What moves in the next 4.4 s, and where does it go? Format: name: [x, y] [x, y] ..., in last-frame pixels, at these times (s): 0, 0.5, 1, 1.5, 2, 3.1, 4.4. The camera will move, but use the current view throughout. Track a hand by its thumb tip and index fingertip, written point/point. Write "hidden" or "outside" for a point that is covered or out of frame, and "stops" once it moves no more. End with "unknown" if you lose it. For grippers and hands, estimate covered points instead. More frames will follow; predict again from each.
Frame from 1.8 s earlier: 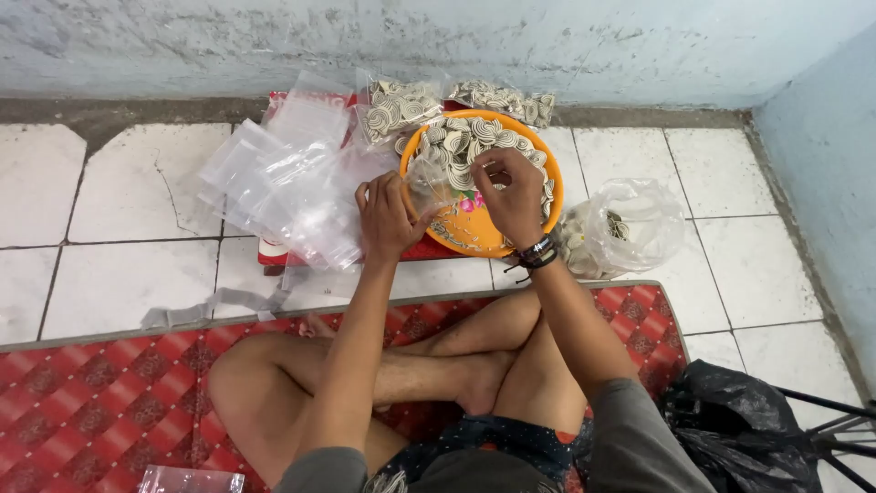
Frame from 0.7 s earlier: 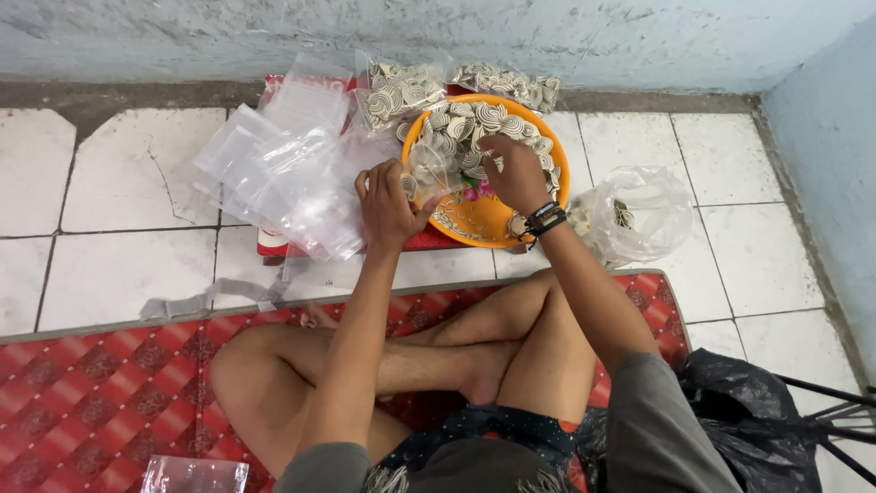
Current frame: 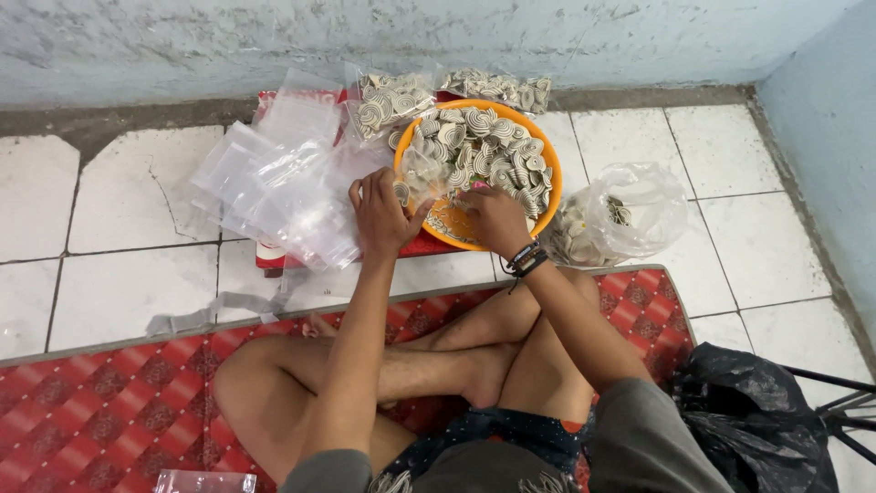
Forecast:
small clear plastic bag: [420, 179] [421, 184] [425, 189] [426, 188] [423, 188] [419, 187] [428, 195]
striped spiral cracker: [463, 204] [463, 210] [467, 216] [469, 215] [465, 213] [461, 209] [461, 186]
left hand: [434, 203]/[395, 173] [436, 205]/[398, 177] [434, 209]/[398, 181] [435, 207]/[399, 181] [435, 207]/[399, 179] [433, 209]/[399, 178] [434, 214]/[414, 172]
right hand: [471, 213]/[463, 201] [465, 218]/[459, 205] [466, 222]/[461, 212] [466, 220]/[463, 210] [466, 221]/[461, 209] [464, 220]/[464, 202] [468, 188]/[469, 177]

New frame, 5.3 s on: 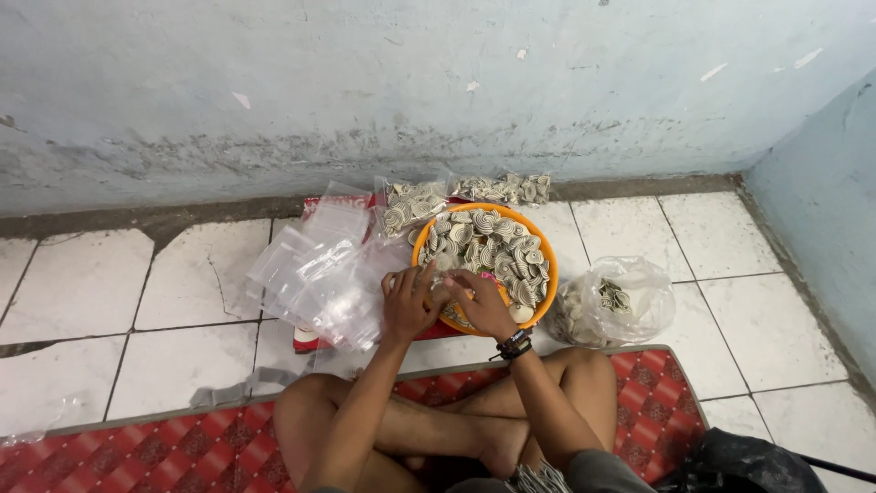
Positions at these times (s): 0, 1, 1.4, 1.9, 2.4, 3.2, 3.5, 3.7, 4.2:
striped spiral cracker: hidden hidden [484, 296] [480, 300] [477, 260] hidden hidden hidden hidden
striped spiral cracker: hidden hidden hidden hidden hidden [518, 298] [508, 307] [503, 311] [496, 313]
right hand: [448, 283]/[446, 276] [446, 297]/[440, 283] [491, 310]/[489, 290] [483, 315]/[478, 296] [478, 266]/[482, 257] [519, 310]/[519, 296] [500, 319]/[505, 303] [492, 325]/[500, 305] [488, 328]/[495, 300]

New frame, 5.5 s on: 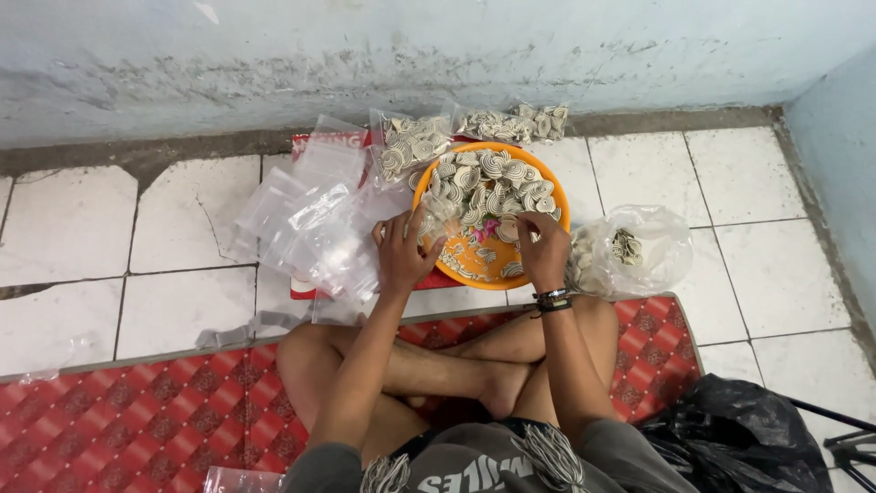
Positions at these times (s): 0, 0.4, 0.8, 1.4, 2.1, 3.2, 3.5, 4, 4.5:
small clear plastic bag: [437, 220] [438, 220] [439, 220] [440, 225] [445, 228] [453, 226] [456, 233] [442, 229] [435, 226]
striped spiral cracker: [509, 226] [512, 225] [508, 217] [463, 211] [459, 223] hidden hidden [435, 227] [422, 223]
left hand: [447, 237]/[424, 203] [448, 237]/[426, 204] [448, 239]/[427, 206] [450, 244]/[428, 211] [451, 238]/[434, 213] [474, 236]/[451, 206] [475, 242]/[461, 212] [441, 228]/[381, 167] [424, 230]/[410, 213]
right hand: [521, 223]/[518, 217] [528, 220]/[523, 215] [525, 216]/[522, 210] [479, 216]/[476, 210] [475, 226]/[473, 218] [472, 225]/[476, 256] [456, 235]/[456, 254] [477, 215]/[459, 250] [452, 259]/[445, 233]

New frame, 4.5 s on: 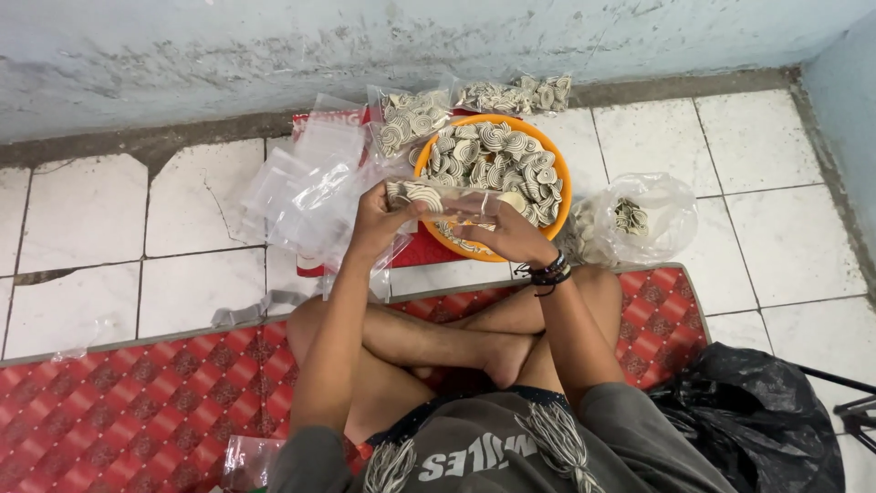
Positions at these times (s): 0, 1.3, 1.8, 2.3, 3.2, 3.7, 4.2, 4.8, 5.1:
small clear plastic bag: [438, 201] [458, 209] [449, 199] [445, 204] [445, 204] [441, 198] [439, 200] [445, 200] [444, 194]
left hand: [427, 206]/[413, 190] [465, 226]/[456, 189] [462, 218]/[438, 177] [461, 224]/[433, 181] [456, 219]/[429, 179] stops
right hand: [455, 233]/[449, 208] [501, 196]/[474, 198] [508, 241]/[506, 223] [500, 235]/[500, 231] [470, 189]/[468, 178] [488, 216]/[490, 203] [485, 221]/[487, 208] [482, 227]/[481, 211] [484, 224]/[479, 210]

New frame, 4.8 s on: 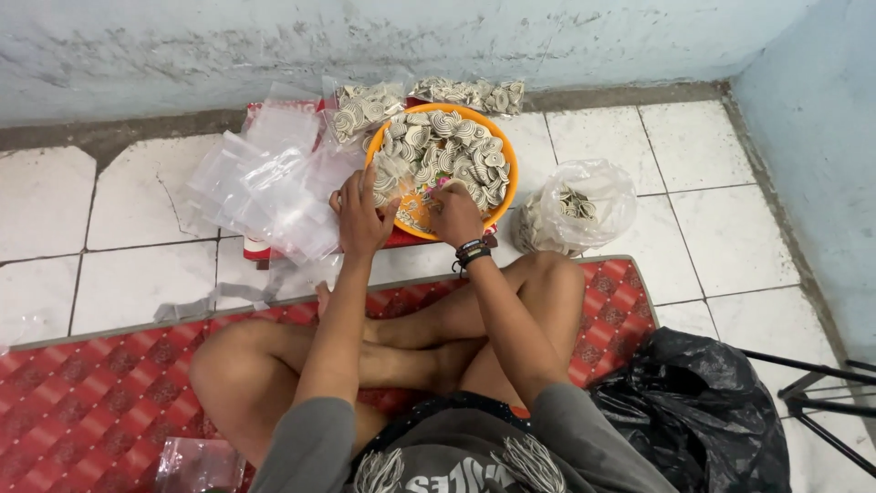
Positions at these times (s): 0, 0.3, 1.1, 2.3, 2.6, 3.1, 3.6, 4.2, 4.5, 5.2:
small clear plastic bag: [391, 179] [391, 174] [390, 171] [388, 164] [389, 161] [387, 163] [390, 169] stops
pale round cracker: hidden [456, 185] [457, 172] [449, 169] [450, 168] [443, 169] [435, 153] [417, 152] [417, 151] [392, 168]
right hand: [432, 210]/[431, 195] [433, 207]/[429, 194] [436, 199]/[428, 188] [428, 195]/[420, 185] [430, 195]/[423, 184] [452, 173]/[461, 153] [447, 158]/[450, 149] [428, 155]/[426, 145] [425, 146]/[424, 140] [410, 164]/[406, 149]

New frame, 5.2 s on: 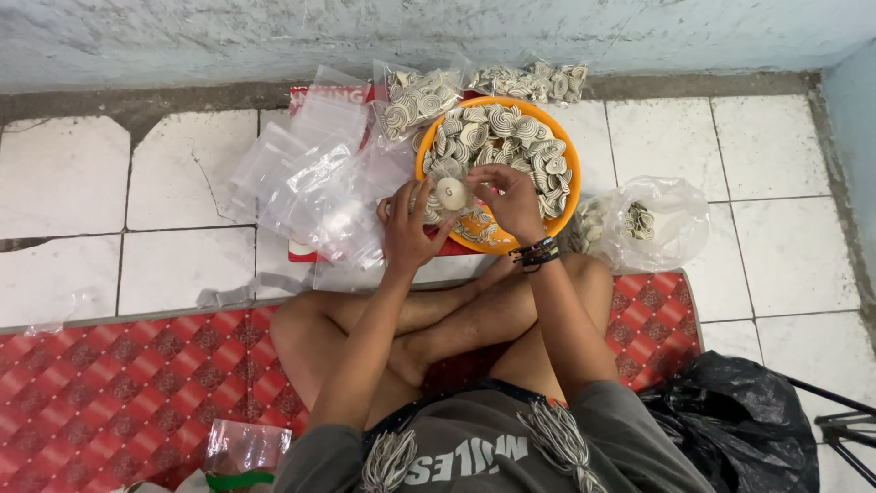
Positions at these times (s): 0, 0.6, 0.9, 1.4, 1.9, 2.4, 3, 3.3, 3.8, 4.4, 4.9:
pale round cracker: [450, 193] [440, 199] [437, 199] [438, 205] [440, 205] hidden hidden hidden [442, 208] stops
right hand: [470, 189]/[467, 173] [466, 191]/[460, 175] [451, 195]/[458, 169] [444, 212]/[457, 171] [451, 211]/[463, 172] [452, 197]/[456, 185] [455, 206]/[447, 199] [460, 206]/[455, 197] [487, 199]/[478, 192] [522, 211]/[523, 194] [516, 208]/[522, 194]

